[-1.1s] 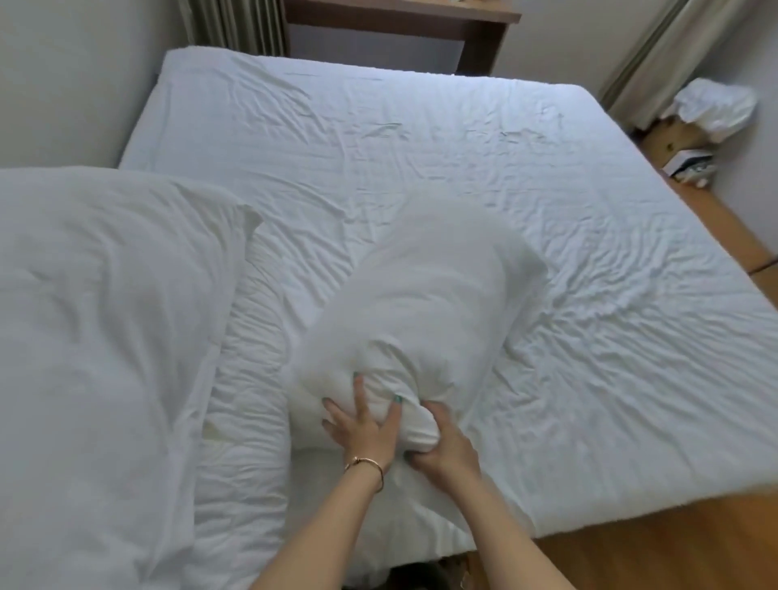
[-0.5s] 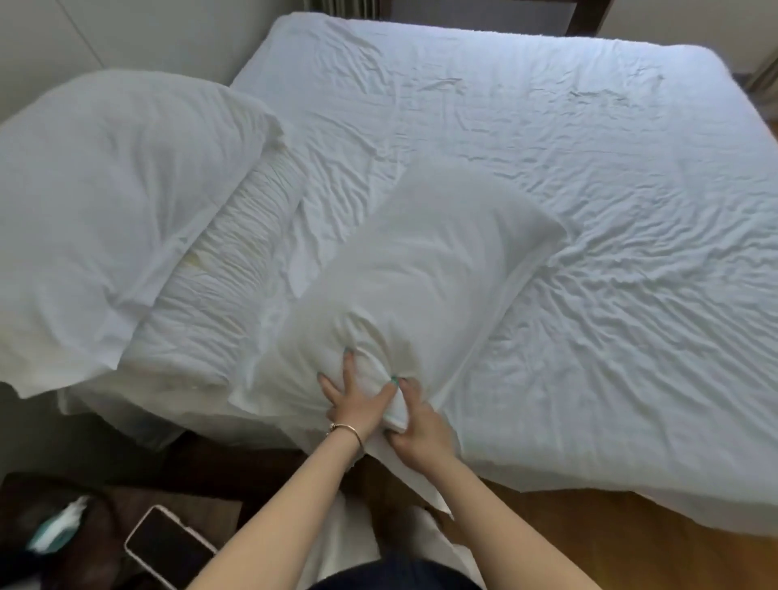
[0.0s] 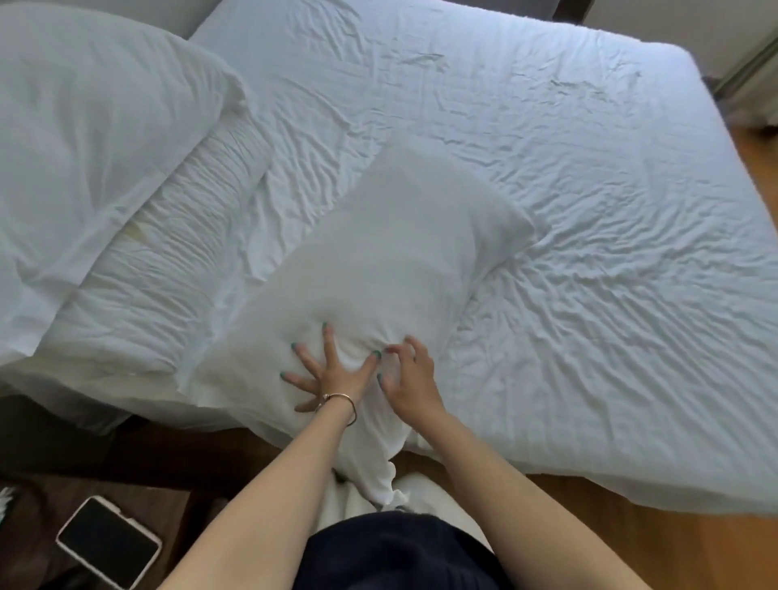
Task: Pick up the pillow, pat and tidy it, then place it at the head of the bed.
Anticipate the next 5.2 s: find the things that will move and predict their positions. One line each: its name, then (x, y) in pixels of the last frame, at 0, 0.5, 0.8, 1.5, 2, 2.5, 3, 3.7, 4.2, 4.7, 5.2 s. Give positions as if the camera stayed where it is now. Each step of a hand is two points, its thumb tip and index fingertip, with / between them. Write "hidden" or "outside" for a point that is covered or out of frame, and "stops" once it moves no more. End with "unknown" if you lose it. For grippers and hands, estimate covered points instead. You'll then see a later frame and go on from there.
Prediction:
white pillow: (365, 292) (384, 280) (387, 277) (393, 270) (334, 153) outside outside outside outside outside outside
left hand: (381, 353)/(331, 325) (363, 326)/(291, 336) (361, 330)/(289, 336) (351, 324)/(297, 329) (264, 165)/(185, 118) unknown
right hand: (381, 373)/(386, 348) (412, 248)/(414, 212) (419, 209)/(425, 165) (424, 208)/(427, 161) (353, 63)/outside unknown

